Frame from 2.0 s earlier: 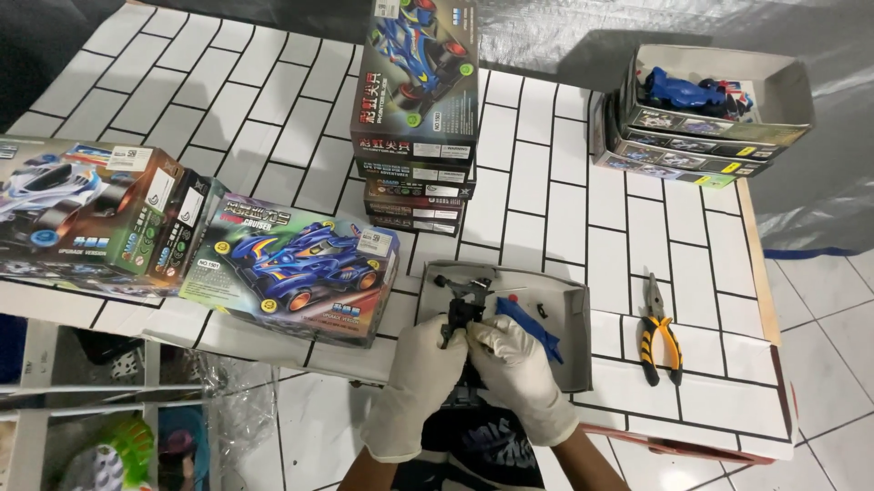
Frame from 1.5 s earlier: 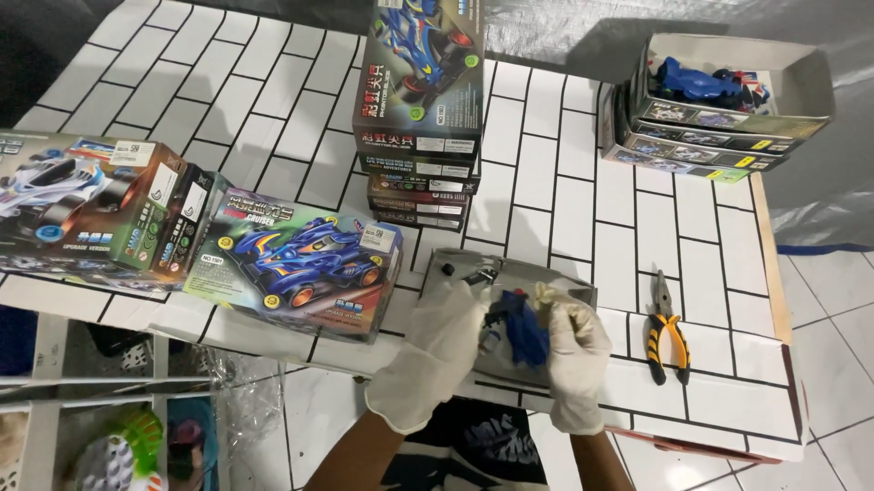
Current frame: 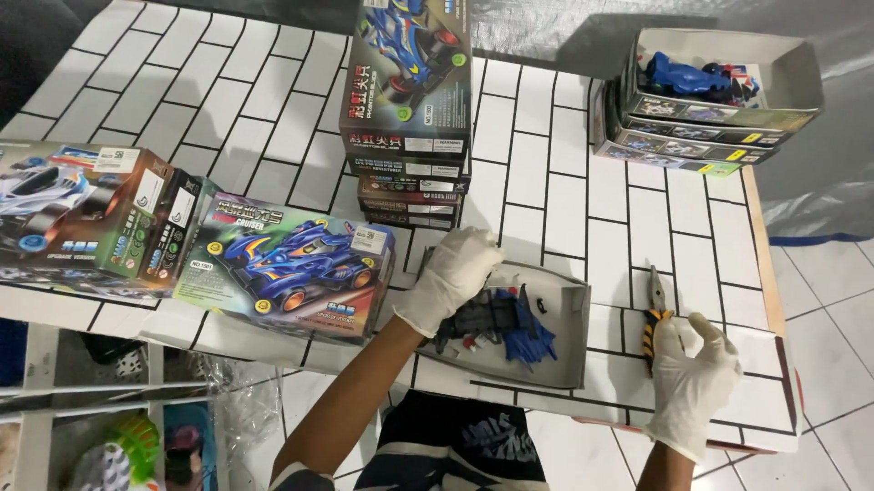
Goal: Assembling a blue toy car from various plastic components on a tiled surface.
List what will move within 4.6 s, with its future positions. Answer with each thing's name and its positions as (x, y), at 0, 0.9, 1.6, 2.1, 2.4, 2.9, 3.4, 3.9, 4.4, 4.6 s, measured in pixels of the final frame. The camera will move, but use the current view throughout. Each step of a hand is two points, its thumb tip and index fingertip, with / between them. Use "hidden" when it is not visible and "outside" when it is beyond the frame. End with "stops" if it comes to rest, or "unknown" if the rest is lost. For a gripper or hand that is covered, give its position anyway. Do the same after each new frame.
yellow-handled pliers: (658, 316) (662, 326) (555, 375) (530, 382) (526, 386) (529, 388) (531, 383) (534, 379) stops
small silver motor: hidden hidden (493, 318) (495, 340) (482, 350) (487, 346) (483, 354) (474, 358) (469, 353) (469, 353)
left hand: (498, 264)/(483, 265) (485, 339)/(469, 344) (481, 326)/(488, 303) (491, 345)/(502, 323) (496, 357)/(498, 334) (494, 359)/(488, 333) (499, 371)/(492, 337) (492, 375)/(493, 344) (485, 364)/(490, 337) (484, 365)/(486, 338)
right hand: (668, 325)/(687, 319) (645, 339)/(656, 342) (538, 387)/(551, 370) (519, 408)/(533, 368) (519, 408)/(515, 375) (532, 406)/(537, 379) (551, 414)/(540, 379) (559, 376)/(551, 362) (558, 396)/(540, 368) (558, 372)/(552, 359)

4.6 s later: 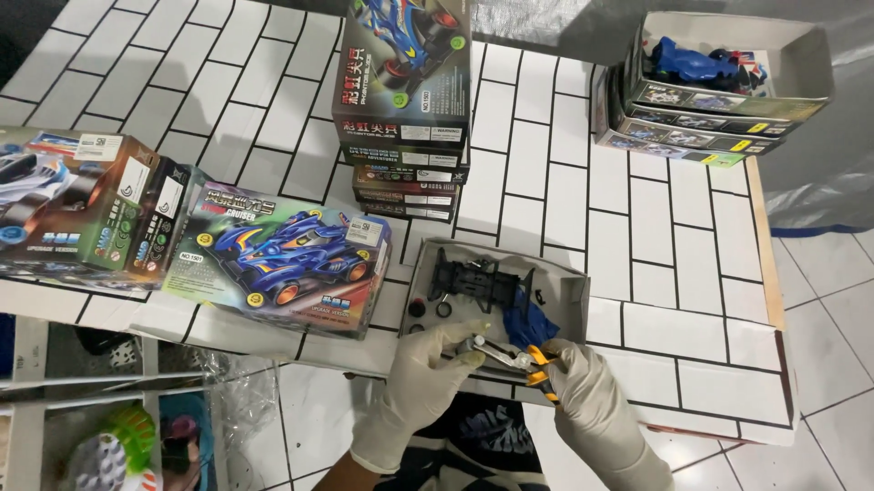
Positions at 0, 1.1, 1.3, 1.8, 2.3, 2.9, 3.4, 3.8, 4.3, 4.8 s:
yellow-handled pliers: (529, 364) (525, 367) (530, 369) (539, 372) (620, 322) (624, 335) stops
black car chassis: (481, 282) (481, 282) (481, 282) (481, 282) (481, 282) (481, 282) (502, 279) (471, 305) (483, 343) hidden
small silver motor: (466, 344) (476, 334) (483, 332) (473, 329) (476, 339) (476, 339) (487, 328) (442, 365) (447, 390) hidden
grey cardboard box tray: (498, 304) (498, 304) (498, 304) (498, 304) (498, 304) (500, 316) (533, 304) (517, 330) (529, 385) (495, 364)
box lid with blue race car picture: hidden hidden hidden hidden hidden hidden hidden (622, 296) (533, 247) (510, 299)
left hand: (481, 356)/(483, 328) (490, 347)/(493, 320) (499, 344)/(501, 318) (483, 333)/(487, 313) (471, 331)/(452, 295) (474, 359)/(417, 295) (475, 367)/(411, 289) (425, 358)/(393, 298) (432, 380)/(416, 315) (430, 334)/(404, 288)
right hand: (555, 363)/(549, 349) (563, 401)/(544, 365) (563, 411)/(542, 372) (541, 400)/(524, 392) (609, 335)/(628, 326) (571, 335)/(575, 342) (664, 313)/(658, 308) (686, 310)/(634, 324) (621, 245)/(629, 221) (602, 370)/(598, 341)

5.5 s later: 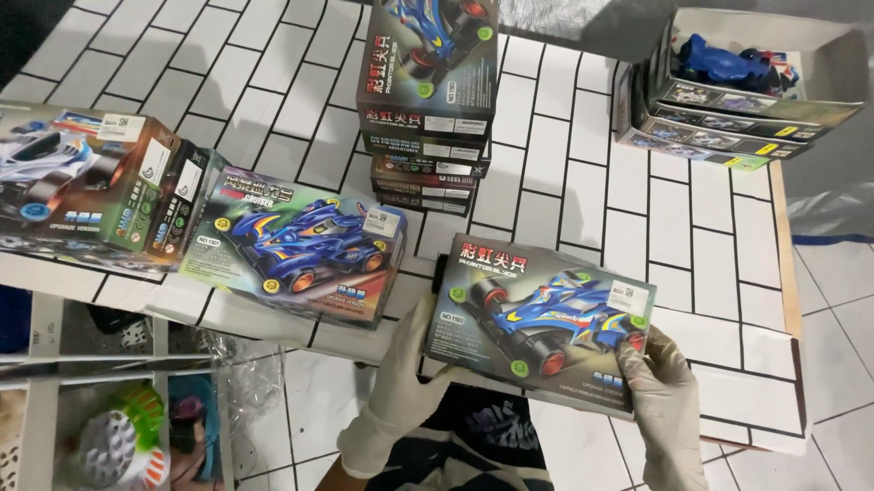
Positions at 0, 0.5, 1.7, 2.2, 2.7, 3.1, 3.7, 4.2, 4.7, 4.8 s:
box lid with blue race car picture: (541, 322) (520, 313) (480, 469) (479, 452) (357, 254) (260, 227) stops
cardboard box tray with sticker sheet: (762, 65) (762, 65) (762, 65) (762, 65) (762, 65) (762, 65) (766, 62) (520, 295) (525, 299) (527, 302)
blue car body shell: (724, 63) (724, 63) (724, 63) (724, 63) (724, 63) (724, 63) (710, 51) (488, 282) (497, 279) (497, 279)
black car chassis with wheels: (725, 75) (725, 75) (725, 75) (725, 75) (725, 75) (725, 75) (711, 62) (488, 290) (496, 287) (496, 287)
left hand: (462, 364)/(427, 299) (454, 376)/(416, 300) (518, 388)/(540, 395) (476, 372)/(503, 366) (465, 370)/(482, 373) (459, 364)/(490, 362) (457, 353)/(484, 362) (465, 356)/(430, 307) (450, 339)/(433, 276) (451, 340)/(432, 274)
right hand: (626, 333)/(625, 318) (595, 321)/(600, 303) (547, 466)/(537, 430) (557, 439)/(561, 410) (467, 282)/(468, 274) (582, 216)/(580, 209) (735, 122)/(744, 138) (600, 352)/(611, 342) (537, 316)/(551, 328) (526, 316)/(548, 328)

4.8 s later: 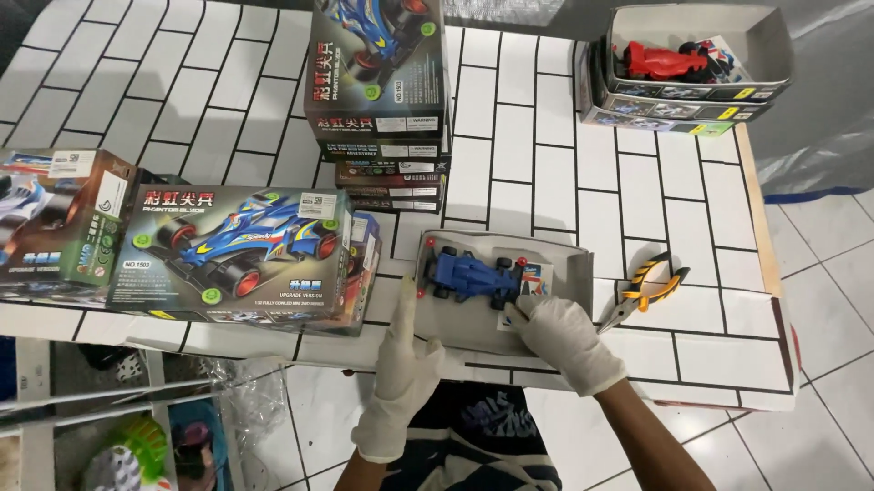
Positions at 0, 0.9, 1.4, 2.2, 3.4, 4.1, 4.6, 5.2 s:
blue car body shell: (472, 276) (494, 279) (494, 277) (497, 283) (495, 286) (497, 284) (481, 261) (473, 278)
black car chassis with wheels: (472, 284) (500, 289) (499, 288) (502, 293) (501, 295) (502, 294) (481, 247) (468, 283)
left hand: (433, 340)/(407, 277) (478, 298)/(485, 253) (479, 299)/(484, 254) (483, 300)/(488, 257) (477, 304)/(487, 261) (478, 302)/(476, 261) (513, 265)/(492, 251) (490, 278)/(478, 267)
right hand: (509, 308)/(531, 317) (506, 304)/(529, 298) (525, 312)/(540, 311) (506, 261)/(533, 269) (511, 321)/(518, 310) (501, 327)/(513, 305) (512, 306)/(518, 309) (518, 316)/(507, 302)

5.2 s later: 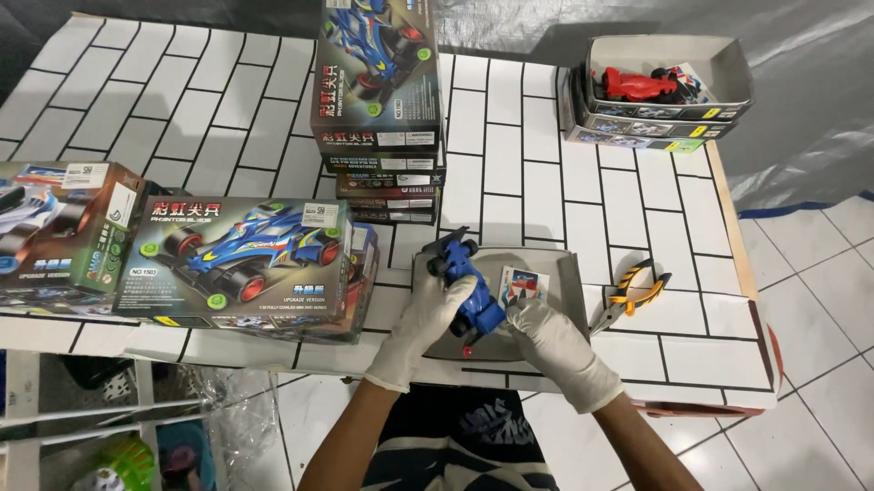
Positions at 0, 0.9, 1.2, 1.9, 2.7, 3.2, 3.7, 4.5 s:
blue car body shell: (468, 286) (468, 278) (464, 278) (459, 279) (442, 269) (459, 290) (519, 293) (542, 278)
black car chassis with wheels: (464, 292) (453, 272) (448, 272) (451, 283) (433, 275) (442, 285) (465, 297) (503, 311)
left hand: (485, 285)/(473, 275) (473, 273)/(452, 253) (465, 271)/(445, 257) (456, 266)/(442, 255) (446, 265)/(426, 249) (464, 282)/(451, 273) (461, 315)/(485, 278) (491, 314)/(495, 291)
right hand: (513, 323)/(501, 310) (485, 334)/(484, 341) (509, 324)/(487, 326) (487, 309)/(494, 296) (498, 303)/(505, 292) (467, 313)/(481, 297) (537, 304)/(551, 291) (555, 288)/(569, 276)

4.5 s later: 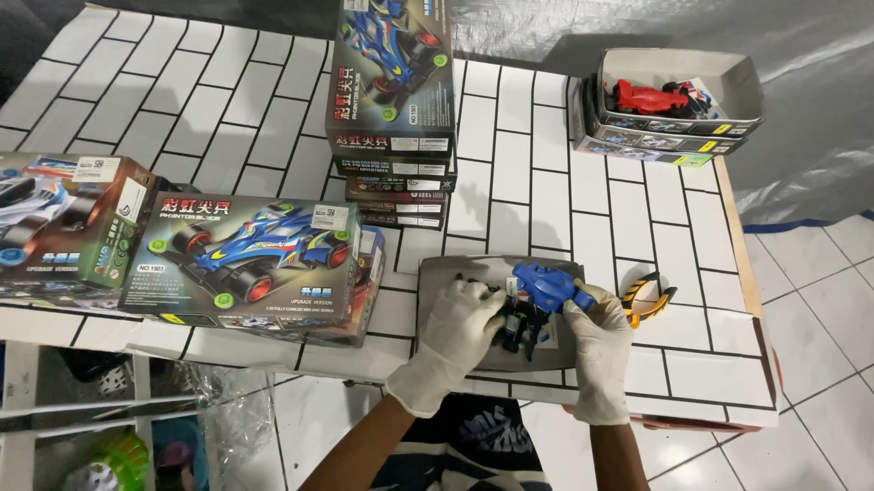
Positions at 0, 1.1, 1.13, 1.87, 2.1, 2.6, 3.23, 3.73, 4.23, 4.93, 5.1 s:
blue car body shell: (549, 286) (540, 297) (535, 301) (513, 346) (514, 362) (523, 473) (497, 407) (488, 413) (487, 442) (490, 452) hidden
black car chassis with wheels: (511, 319) (505, 320) (492, 312) stops
left hand: (496, 321)/(501, 297) (483, 344)/(477, 318) (490, 355)/(476, 315) (528, 361)/(518, 327) (520, 383)/(506, 349) (523, 474)/(530, 425) (520, 452)/(495, 357) (504, 443)/(499, 383) (498, 454)/(497, 399) (498, 436)/(495, 425) (504, 443)/(492, 443)
right hand: (562, 298)/(577, 286) (558, 307)/(569, 288) (555, 309)/(567, 287) (525, 357)/(523, 325) (514, 381)/(515, 340) (548, 431)/(569, 446) (513, 423)/(504, 416) (495, 408)/(507, 438) (493, 427)/(488, 450) unknown

